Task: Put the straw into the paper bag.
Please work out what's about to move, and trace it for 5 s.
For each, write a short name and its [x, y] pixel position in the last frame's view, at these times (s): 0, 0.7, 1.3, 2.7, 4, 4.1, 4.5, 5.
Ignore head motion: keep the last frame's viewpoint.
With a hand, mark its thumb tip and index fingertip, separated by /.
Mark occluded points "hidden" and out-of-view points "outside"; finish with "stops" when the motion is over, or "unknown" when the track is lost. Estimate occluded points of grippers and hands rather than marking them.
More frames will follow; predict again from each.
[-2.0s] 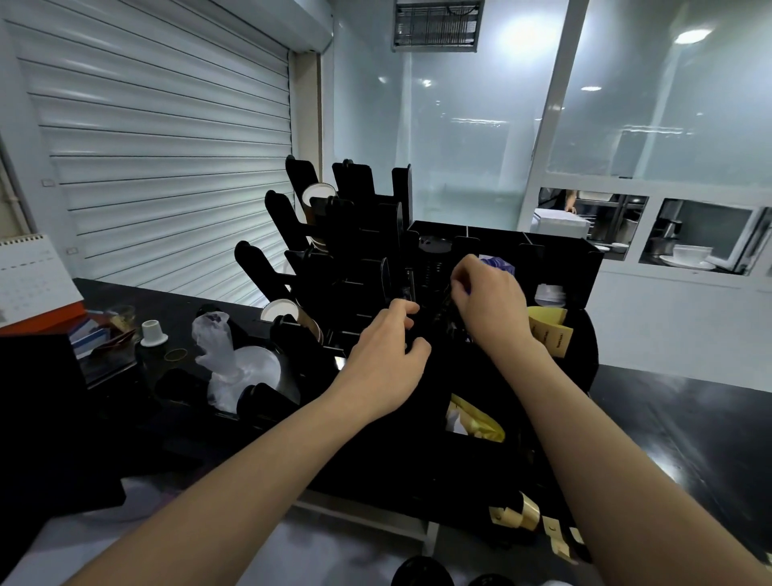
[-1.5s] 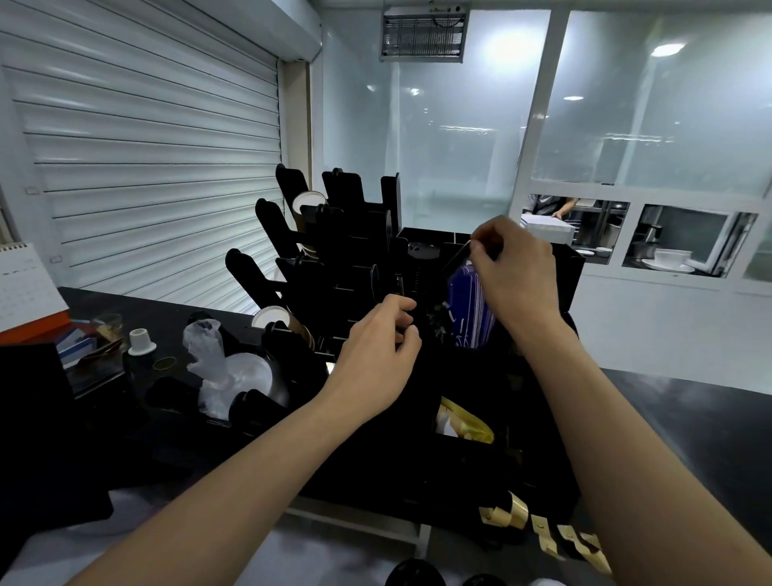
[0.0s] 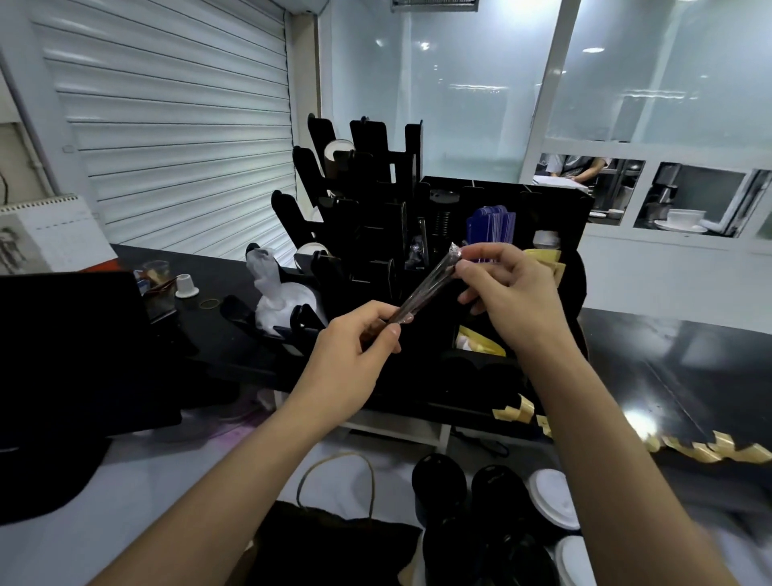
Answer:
dark straws in clear wrappers: [410, 304] [392, 359] [415, 370] [334, 521] hidden hidden hidden hidden
brown paper bag with handles: [328, 550] [328, 550] [328, 550] outside outside outside outside outside
left hand: [396, 324]/[414, 319] [391, 387]/[397, 372] [329, 409]/[341, 392] outside/[288, 493] outside/[285, 492] outside/[285, 492] outside/[284, 493] outside/[287, 500]
right hand: [460, 265]/[464, 255] [395, 351]/[399, 348] [430, 355]/[431, 352] [342, 533]/[336, 519] [318, 547]/[324, 549] [325, 553]/[329, 555] [346, 536]/[346, 523] [401, 571]/[399, 536]

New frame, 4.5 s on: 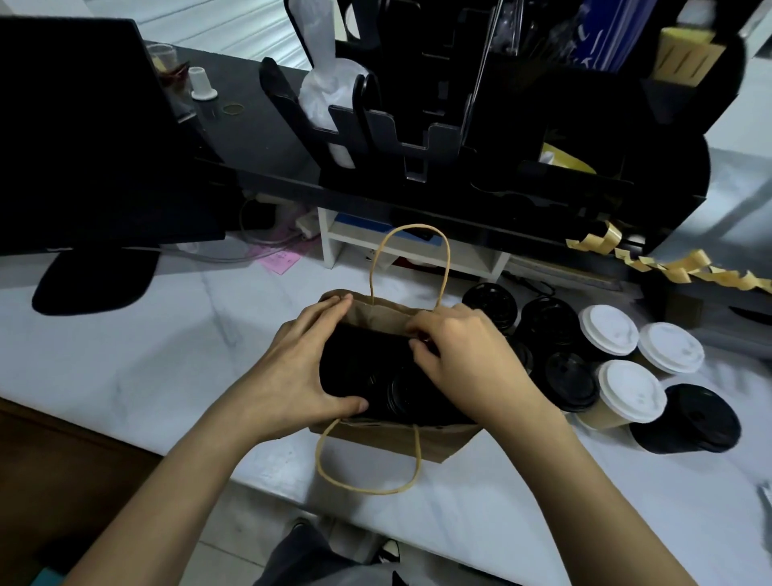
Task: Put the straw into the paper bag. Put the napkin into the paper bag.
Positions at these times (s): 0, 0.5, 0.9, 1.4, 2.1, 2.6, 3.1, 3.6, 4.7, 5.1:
brown paper bag with handles: [392, 381] [396, 383] [424, 398] [479, 425] [728, 518] stops
left hand: [367, 407]/[352, 292] [367, 408]/[357, 298] [396, 420]/[394, 311] [452, 430]/[453, 340] [486, 360]/[497, 323] [641, 413]/[640, 351] outside outside outside outside
right hand: [415, 334]/[412, 325] [467, 366]/[464, 340] [510, 394]/[504, 360] [579, 431]/[572, 394] [619, 415]/[625, 387] [722, 444]/[720, 411] outside outside outside outside

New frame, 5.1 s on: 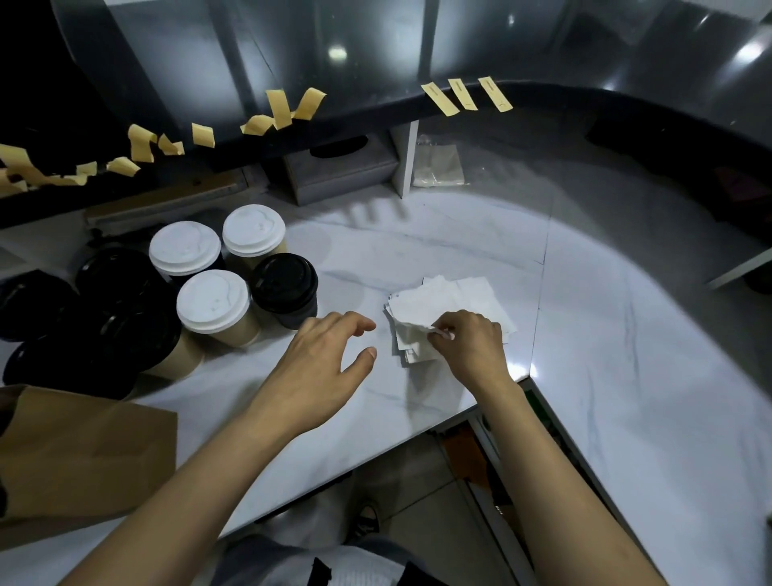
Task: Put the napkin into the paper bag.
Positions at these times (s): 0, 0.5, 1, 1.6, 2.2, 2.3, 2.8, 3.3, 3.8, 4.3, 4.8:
white paper napkin: [428, 304] [420, 312] [436, 298] [342, 331] [340, 336] [342, 337] [332, 338] [327, 338] [309, 356] [235, 354] [144, 328]
white paper napkin: hidden hidden hidden [435, 303] [425, 308] [424, 309] [424, 302] [429, 297] [327, 318] [253, 323] [160, 316]
left hand: [371, 345]/[374, 324] [368, 345]/[372, 324] [369, 344]/[364, 305] [346, 334]/[340, 319] [342, 336]/[336, 317] [344, 337]/[339, 318] [336, 338]/[331, 319] [330, 336]/[326, 322] [306, 313]/[325, 316] [238, 334]/[252, 328] [42, 351]/[76, 337]
right hand: [439, 329]/[435, 335] [442, 321]/[443, 330] [437, 284]/[435, 291] [407, 343]/[424, 328] [435, 330]/[424, 331] [433, 335]/[423, 331] [404, 326]/[420, 317] [424, 298]/[422, 303] [339, 348]/[333, 347] [281, 356]/[260, 337] [208, 301]/[201, 302]

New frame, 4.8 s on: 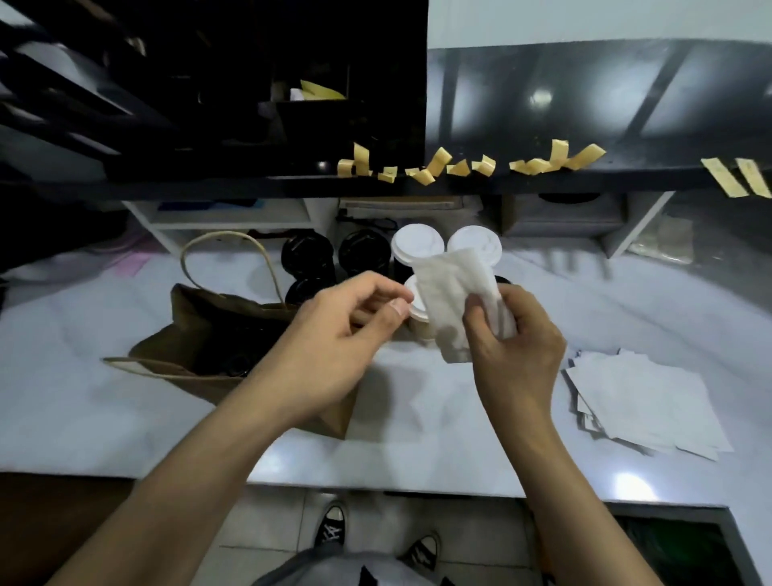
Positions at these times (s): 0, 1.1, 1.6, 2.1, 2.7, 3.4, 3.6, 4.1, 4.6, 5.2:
brown paper bag with handles: [241, 360] [254, 362] [243, 360] [243, 362] [235, 367] [239, 364] [239, 360] [250, 367] [253, 369] [256, 367]
white paper napkin: [462, 308] [330, 311] [212, 306] [204, 348] [180, 343] [180, 343] [180, 343] [180, 343] hidden hidden
white paper napkin: [464, 302] [345, 303] [229, 300] [213, 343] [189, 341] [189, 341] [189, 341] [189, 341] hidden hidden
left hand: [402, 300]/[417, 297] [206, 374]/[213, 330] [195, 393]/[224, 297] [202, 389]/[208, 284] [157, 321]/[170, 288] [158, 358]/[167, 331] [169, 352]/[174, 329] [181, 340]/[179, 289] [185, 333]/[188, 322] [184, 336]/[187, 318]
right hand: [475, 300]/[472, 300] [366, 304]/[367, 300] [259, 338]/[253, 325] [243, 366]/[241, 360] [228, 329]/[236, 335] [293, 328]/[285, 352] [272, 335]/[286, 345] [282, 366]/[287, 360] [289, 355]/[328, 348] [317, 236]/[320, 231]

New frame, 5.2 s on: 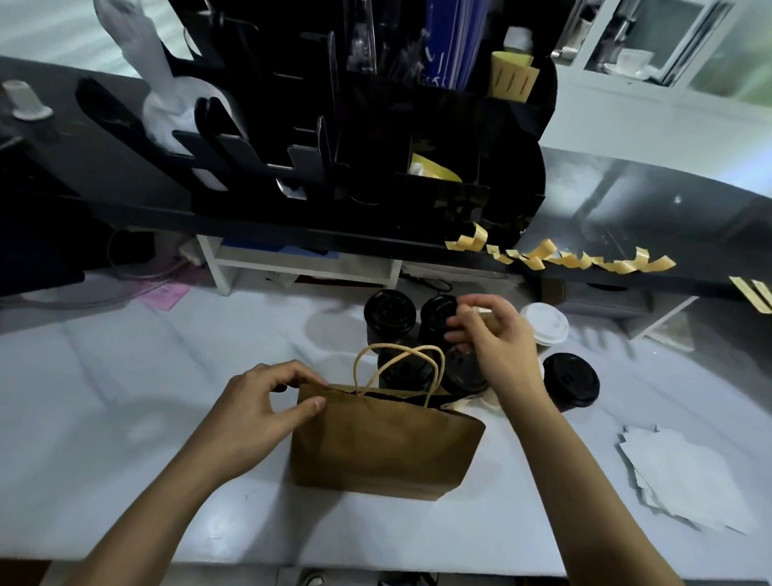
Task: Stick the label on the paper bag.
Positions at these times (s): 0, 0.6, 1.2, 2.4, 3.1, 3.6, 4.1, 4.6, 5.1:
brown paper bag with handles: [384, 437] [385, 436] [383, 434] [383, 430] [384, 432] [381, 435] [379, 440] [379, 449] [381, 460]
yellow sticker label: [460, 244] [460, 244] [455, 239] [452, 248] [452, 249] [431, 233] [454, 282] [485, 379] [356, 460]
left hand: [318, 402]/[325, 382] [319, 399]/[322, 379] [321, 397]/[324, 378] [322, 390]/[326, 372] [321, 395]/[324, 376] [321, 398]/[322, 377] [319, 400]/[324, 382] [319, 416]/[321, 401] [323, 437]/[314, 423]
right hand: [462, 310]/[460, 305] [453, 252]/[472, 239] [443, 249]/[453, 252] [462, 249]/[457, 239] [465, 237]/[446, 251] [440, 217]/[439, 236] [458, 290]/[458, 276] [486, 392]/[486, 376] [354, 462]/[384, 486]

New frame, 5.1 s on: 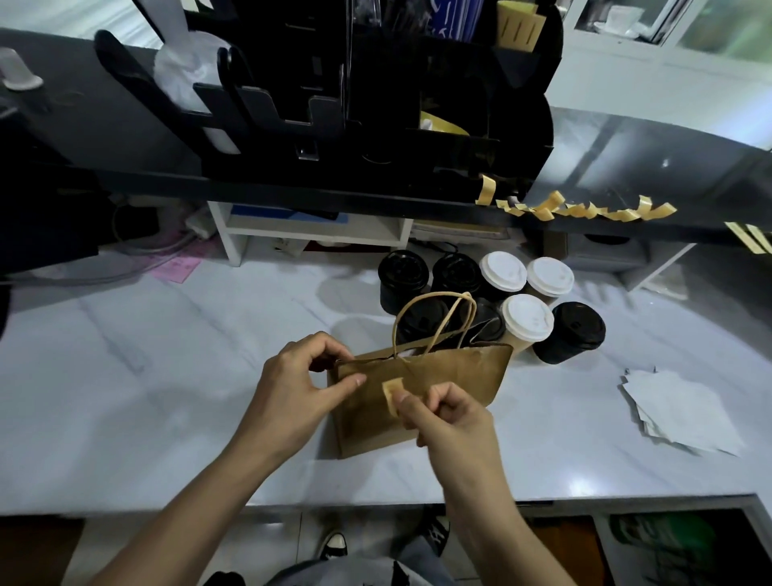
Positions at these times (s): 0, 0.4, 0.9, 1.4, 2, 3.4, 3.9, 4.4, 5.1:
brown paper bag with handles: [416, 396] [415, 400] [415, 400] [412, 397] [415, 400] [380, 402] [370, 403] [363, 400] [363, 381]
yellow sticker label: [394, 395] [369, 373] [368, 365] [367, 375] [373, 381] [333, 377] [317, 377] [312, 370] [312, 370]
left hand: [359, 380]/[351, 367] [353, 379]/[350, 370] [351, 379]/[367, 359] [353, 375]/[368, 365] [355, 378]/[368, 367] [329, 364]/[334, 359] [301, 349]/[316, 330] [414, 397]/[433, 359] [409, 353]/[417, 326]
right hand: [393, 396]/[424, 414] [369, 367]/[395, 395] [367, 359]/[395, 391] [367, 374]/[394, 391] [366, 380]/[389, 395] [447, 364]/[456, 378] [449, 374]/[457, 338] [447, 363]/[450, 349] [443, 324]/[445, 323]

